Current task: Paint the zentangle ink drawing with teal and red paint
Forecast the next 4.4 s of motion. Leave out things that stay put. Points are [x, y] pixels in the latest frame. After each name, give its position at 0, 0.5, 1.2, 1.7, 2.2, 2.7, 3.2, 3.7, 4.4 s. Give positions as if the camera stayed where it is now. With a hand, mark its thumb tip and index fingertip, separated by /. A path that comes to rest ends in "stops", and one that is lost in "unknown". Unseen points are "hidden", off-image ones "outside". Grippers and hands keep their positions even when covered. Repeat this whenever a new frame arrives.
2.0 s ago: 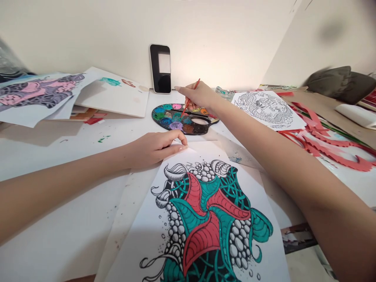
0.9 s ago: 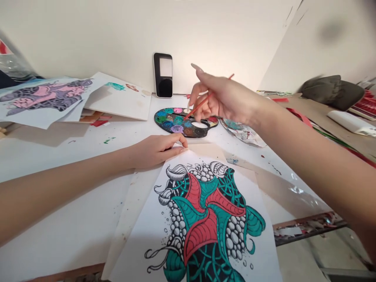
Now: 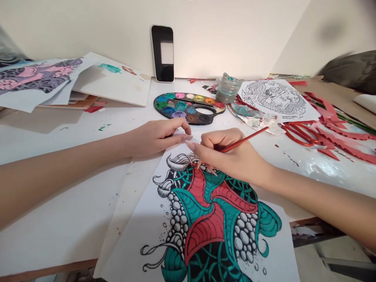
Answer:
red paintbrush: [233, 146] [233, 145] [234, 147] [235, 148] [235, 151] [233, 152] [234, 151] [241, 157] [235, 131]
right hand: [184, 155]/[222, 164] [191, 153]/[219, 164] [196, 154]/[225, 160] [195, 154]/[226, 161] [187, 152]/[207, 170] [193, 150]/[210, 172] [194, 151]/[211, 173] [187, 158]/[229, 169] [229, 91]/[223, 136]

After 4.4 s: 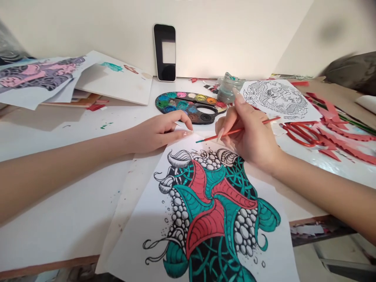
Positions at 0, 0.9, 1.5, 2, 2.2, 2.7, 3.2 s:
red paintbrush: [237, 131] [237, 112] [227, 79] [192, 89] [192, 90] [195, 94] [242, 67]
teal and red zentangle drawing: [211, 201] [208, 215] [234, 160] [232, 168] [232, 168] [233, 175] [228, 167]
left hand: [189, 134]/[189, 133] [186, 153]/[191, 143] [189, 142]/[194, 137] [184, 154]/[196, 132] [185, 155]/[199, 122] [188, 156]/[204, 131] [189, 129]/[200, 121]
right hand: [232, 91]/[225, 135] [238, 83]/[239, 110] [215, 53]/[223, 86] [172, 74]/[189, 97] [174, 67]/[186, 93] [180, 70]/[191, 98] [216, 71]/[233, 81]

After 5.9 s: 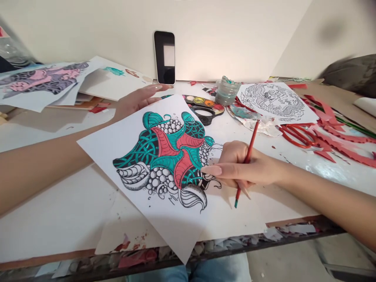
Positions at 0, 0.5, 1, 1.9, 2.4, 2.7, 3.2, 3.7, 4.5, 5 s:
red paintbrush: [247, 162] [240, 142] [239, 147] [244, 144] [248, 147] stops
teal and red zentangle drawing: hidden hidden [173, 153] [178, 171] stops
right hand: [205, 176]/[247, 189] [224, 126]/[232, 152] [210, 134]/[219, 160] [198, 155]/[238, 164] [208, 156]/[241, 163] [209, 157]/[242, 164] [208, 156]/[242, 161] [210, 156]/[243, 160] stops

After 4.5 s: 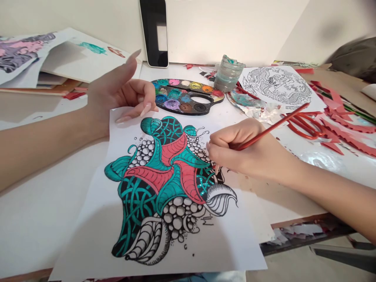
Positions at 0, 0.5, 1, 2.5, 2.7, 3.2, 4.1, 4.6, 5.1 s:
left hand: [138, 49]/[144, 110] [147, 48]/[144, 111] [148, 49]/[145, 112] [146, 47]/[146, 110] [145, 46]/[146, 110] [148, 45]/[145, 109] [148, 48]/[146, 110] [142, 48]/[145, 110] [144, 50]/[147, 110]
right hand: [207, 152]/[248, 153] [208, 152]/[250, 151] [208, 148]/[250, 150] [209, 150]/[249, 149] [210, 152]/[250, 149] [211, 152]/[251, 150] [210, 157]/[252, 154] [209, 160]/[252, 151] [204, 159]/[253, 148]

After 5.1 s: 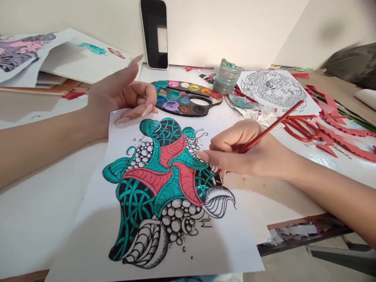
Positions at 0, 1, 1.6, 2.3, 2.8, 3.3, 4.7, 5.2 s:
red paintbrush: [258, 138] [253, 139] [248, 140] [246, 139] [247, 141] [247, 137] [247, 136] [248, 134]
right hand: [202, 160]/[250, 150] [203, 159]/[247, 149] [205, 163]/[246, 151] [208, 164]/[246, 154] [209, 165]/[245, 155] [210, 163]/[244, 153] stops

